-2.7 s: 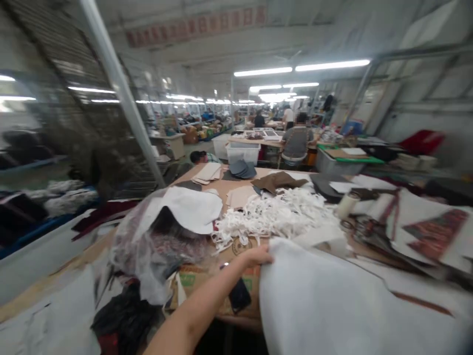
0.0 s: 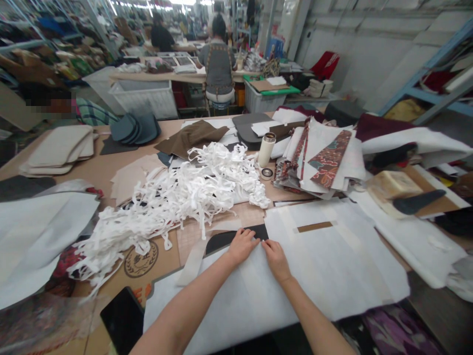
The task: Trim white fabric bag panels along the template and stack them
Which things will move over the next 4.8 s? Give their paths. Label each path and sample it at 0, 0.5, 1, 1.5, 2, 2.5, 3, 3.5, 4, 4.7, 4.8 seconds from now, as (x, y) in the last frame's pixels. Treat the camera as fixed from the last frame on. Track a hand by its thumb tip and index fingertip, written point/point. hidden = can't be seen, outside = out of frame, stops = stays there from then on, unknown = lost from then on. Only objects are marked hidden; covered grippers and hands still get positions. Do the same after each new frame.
white notched panel with black backing: (222, 301) (224, 299) (227, 297) (232, 305) (226, 311) stops
short off-white strip: (194, 259) (194, 259) (197, 252) outside hidden hidden hidden hidden hidden hidden hidden
left hand: (256, 244)/(260, 241) (254, 244)/(259, 240) (221, 237)/(227, 226) (172, 351)/(194, 334) (153, 301)/(148, 291) (158, 290)/(159, 285) (157, 293)/(158, 280) (152, 288)/(159, 282) (162, 280)/(167, 276) (167, 286)/(174, 270) (167, 286)/(175, 271)
right hand: (266, 248)/(261, 243) (266, 248)/(259, 241) (265, 244)/(259, 247) (232, 242)/(226, 242) (179, 271)/(180, 271) (166, 282)/(163, 284) (166, 282)/(156, 281) (177, 266)/(175, 263) (177, 274)/(171, 273) (211, 262)/(203, 261) (218, 259)/(210, 258)

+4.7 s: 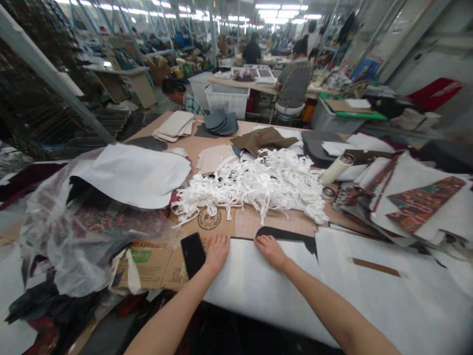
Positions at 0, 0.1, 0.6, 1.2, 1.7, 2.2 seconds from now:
left hand: (224, 245)/(229, 237) (224, 245)/(230, 237) (225, 245)/(233, 238) (257, 243)/(261, 240) (297, 248)/(299, 245) (262, 248)/(263, 244)
right hand: (260, 245)/(253, 241) (266, 246)/(259, 241) (297, 249)/(288, 244) (306, 243)/(301, 244) (306, 250)/(300, 246) (309, 253)/(302, 246)

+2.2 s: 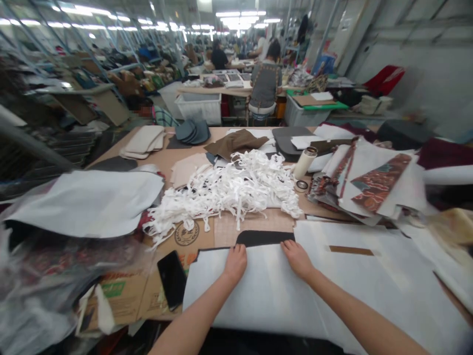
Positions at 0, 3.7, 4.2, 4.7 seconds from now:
white rounded fabric panel: (92, 201) (187, 261) (234, 244) (235, 276)

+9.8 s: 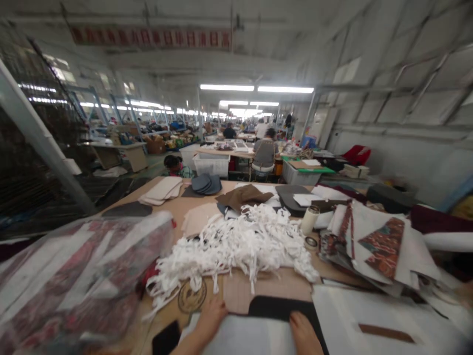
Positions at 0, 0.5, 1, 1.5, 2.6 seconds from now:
white rounded fabric panel: (248, 339) outside outside outside outside
left hand: (227, 311)/(233, 310) (214, 319)/(217, 319) (201, 308)/(203, 308) (187, 325)/(190, 319) (193, 313)/(198, 309)
right hand: (294, 324)/(283, 316) (237, 327)/(229, 319) (223, 314)/(217, 306) (201, 315)/(196, 312) (202, 318)/(198, 315)

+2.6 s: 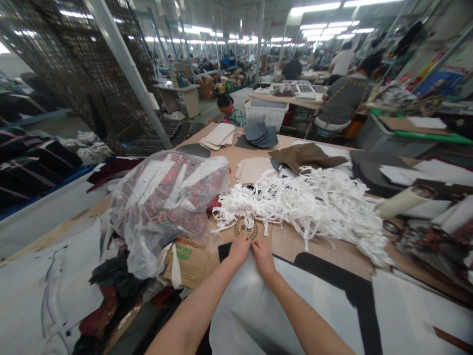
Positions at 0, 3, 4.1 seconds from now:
white rounded fabric panel: (279, 316) hidden (320, 312)
right hand: (253, 247)/(249, 244) (293, 162)/(290, 164) outside

